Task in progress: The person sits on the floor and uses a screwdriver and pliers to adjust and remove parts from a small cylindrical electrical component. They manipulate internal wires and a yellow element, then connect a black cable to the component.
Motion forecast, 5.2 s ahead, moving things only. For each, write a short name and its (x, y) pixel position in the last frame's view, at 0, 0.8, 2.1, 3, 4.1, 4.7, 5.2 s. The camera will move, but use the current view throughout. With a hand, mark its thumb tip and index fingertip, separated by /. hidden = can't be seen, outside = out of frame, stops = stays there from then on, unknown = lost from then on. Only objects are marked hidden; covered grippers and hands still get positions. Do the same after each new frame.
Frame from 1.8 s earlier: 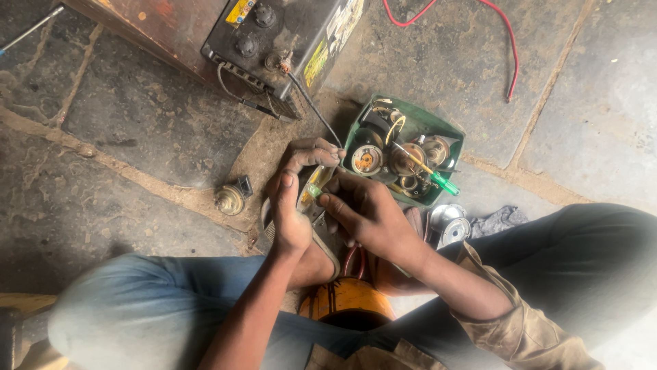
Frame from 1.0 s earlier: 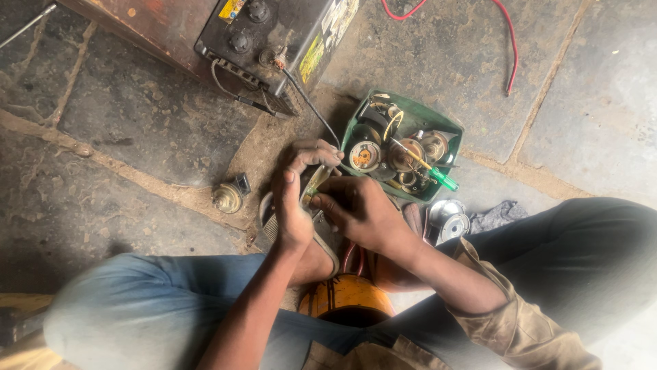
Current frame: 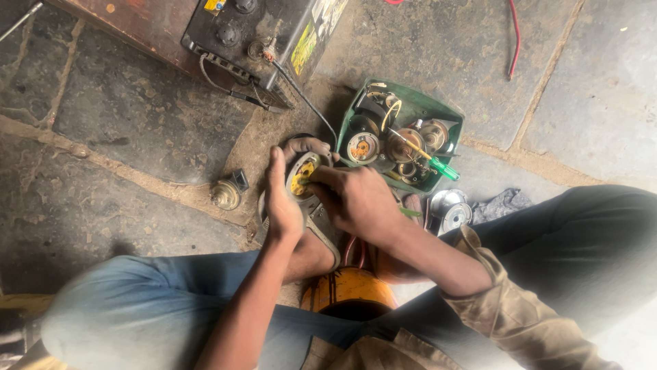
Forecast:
green hacksaw blade: (407, 212) (309, 183) hidden (413, 227) (408, 221) (412, 220) (405, 228)
left hand: (269, 152)/(318, 154) (268, 149)/(314, 150) (286, 164)/(321, 162) (273, 151)/(314, 146) (278, 154)/(319, 152) (276, 154)/(319, 155) (269, 152)/(313, 148)
right hand: (325, 200)/(313, 181) (315, 189)/(317, 191) (313, 195)/(311, 202) (323, 186)/(329, 174) (318, 188)/(324, 186) (315, 193)/(315, 185) (316, 192)/(322, 187)

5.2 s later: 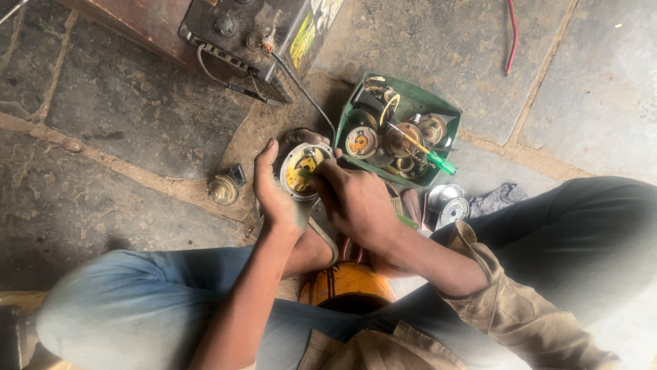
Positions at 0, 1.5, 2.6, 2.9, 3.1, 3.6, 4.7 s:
round metal horn housing with yellow interior: (305, 171) (303, 182) (312, 175) (311, 174) (311, 174) (312, 178) (316, 180)
green hacksaw blade: (404, 220) (308, 173) (311, 176) (309, 176) (309, 177) (308, 185) (363, 187)
left hand: (269, 144)/(312, 140) (269, 154)/(311, 155) (265, 146)/(306, 142) (267, 143)/(312, 145) (267, 146)/(307, 146) (287, 159)/(321, 154) (277, 154)/(327, 152)
right hand: (316, 185)/(322, 180) (317, 196)/(315, 179) (317, 191)/(323, 184) (317, 189)/(321, 183) (319, 194)/(322, 183) (311, 189)/(311, 192) (324, 203)/(316, 186)

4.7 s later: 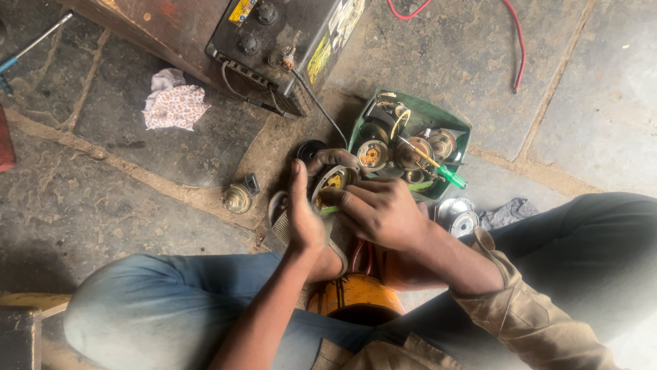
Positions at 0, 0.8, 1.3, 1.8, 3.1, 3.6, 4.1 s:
round metal horn housing with yellow interior: (330, 189) (317, 190) (324, 190) (333, 184) (325, 194) (315, 191) (322, 193)
green hacksaw blade: (375, 197) (338, 195) (337, 203) (332, 204) hidden (327, 204) (323, 207)
left hand: (293, 164)/(340, 162) (258, 187)/(332, 172) (287, 190)/(337, 166) (312, 188)/(336, 165) (282, 180)/(331, 171) (272, 185)/(319, 168) (291, 190)/(330, 175)
right hand: (337, 212)/(330, 195) (338, 207)/(342, 191) (330, 215)/(349, 199) (331, 211)/(351, 202) (328, 233)/(344, 220) (323, 215)/(349, 205) (324, 215)/(343, 203)

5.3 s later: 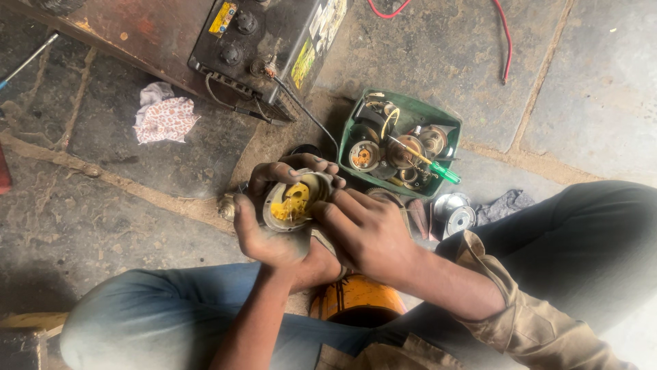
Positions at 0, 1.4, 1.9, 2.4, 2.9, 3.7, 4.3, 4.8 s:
round metal horn housing with yellow interior: (294, 201) (306, 185) (308, 185) (313, 188) (317, 192) (323, 193) (307, 189) (322, 187)
green hacksaw blade: hidden (394, 157) (400, 160) (404, 163) (409, 173) (417, 170) (398, 190) (411, 180)
left hand: (231, 191)/(289, 179) (298, 171)/(322, 160) (324, 169)/(334, 157) (329, 172)/(343, 168) (333, 178)/(349, 180) (338, 179)/(353, 180) (305, 166)/(322, 166) (313, 164)/(339, 168)
right hand: (323, 227)/(320, 208) (343, 199)/(342, 187) (327, 204)/(338, 179) (328, 203)/(338, 186) (331, 210)/(350, 202) (335, 213)/(347, 204) (328, 235)/(341, 232) (326, 203)/(345, 193)

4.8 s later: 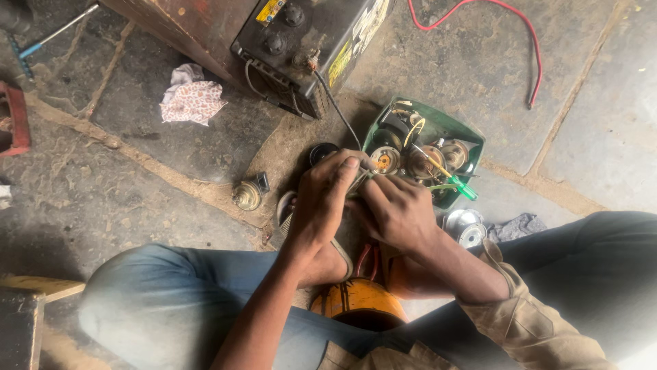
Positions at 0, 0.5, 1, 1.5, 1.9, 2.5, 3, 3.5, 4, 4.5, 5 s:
round metal horn housing with yellow interior: (351, 183) (357, 184) (339, 174) (348, 179) (316, 157) (348, 182) (361, 188) (363, 190) (362, 192) (359, 192) (329, 173)
green hacksaw blade: (437, 188) (446, 178) (421, 202) (380, 255) (378, 261) (373, 271) (377, 274) (378, 275) (378, 278) (375, 279) (375, 295)
left hand: (347, 159)/(368, 167) (352, 159)/(376, 173) (324, 138)/(356, 152) (350, 160)/(369, 158) (310, 139)/(330, 135) (343, 188)/(365, 165) (357, 196)/(374, 171) (361, 197)/(374, 172) (356, 199)/(374, 176) (354, 198)/(372, 175) (313, 176)/(346, 152)
right hand: (349, 200)/(370, 193) (359, 207)/(380, 206) (349, 247)/(374, 243) (365, 183)/(366, 198) (346, 239)/(340, 235) (357, 204)/(353, 210) (362, 207)/(362, 225) (364, 211)/(364, 218) (359, 214)/(359, 223) (360, 215)/(360, 225) (346, 234)/(350, 235)

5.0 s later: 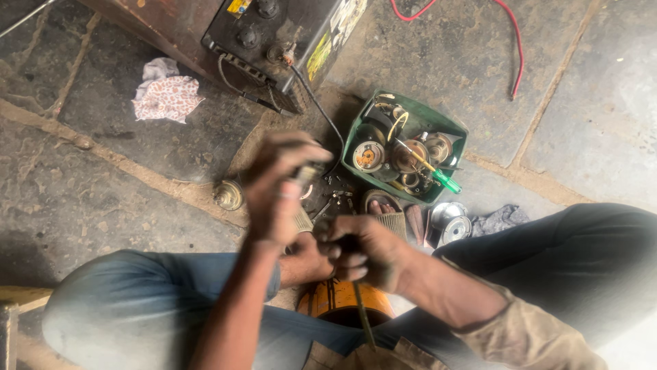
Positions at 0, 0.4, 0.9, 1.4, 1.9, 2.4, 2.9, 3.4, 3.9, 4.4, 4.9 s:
round metal horn housing with yellow interior: (305, 175) (301, 184) (326, 187) (304, 178) (325, 187) (323, 183) (325, 180) (314, 166) (323, 165) (323, 163) (327, 173)
green hacksaw blade: (358, 296) (329, 183) (331, 197) (332, 190) (333, 183) (334, 177) (334, 177) (330, 177) (336, 160) (338, 168) (379, 172)
left hand: (286, 180)/(323, 153) (278, 179)/(322, 160) (302, 179)/(341, 163) (268, 157)/(311, 146) (301, 162)/(342, 161) (299, 163)/(335, 155) (300, 161)/(327, 151) (277, 151)/(309, 138) (290, 163)/(314, 135) (288, 165)/(318, 139) (308, 143)/(336, 142)
right hand: (327, 235)/(332, 235) (331, 200)/(335, 195) (325, 211)/(346, 193) (325, 218)/(353, 208) (333, 204)/(352, 194) (324, 203)/(345, 164) (322, 198)/(345, 178) (327, 184)/(341, 182) (329, 174)/(343, 172) (339, 176)/(347, 178) (329, 188)/(354, 165)

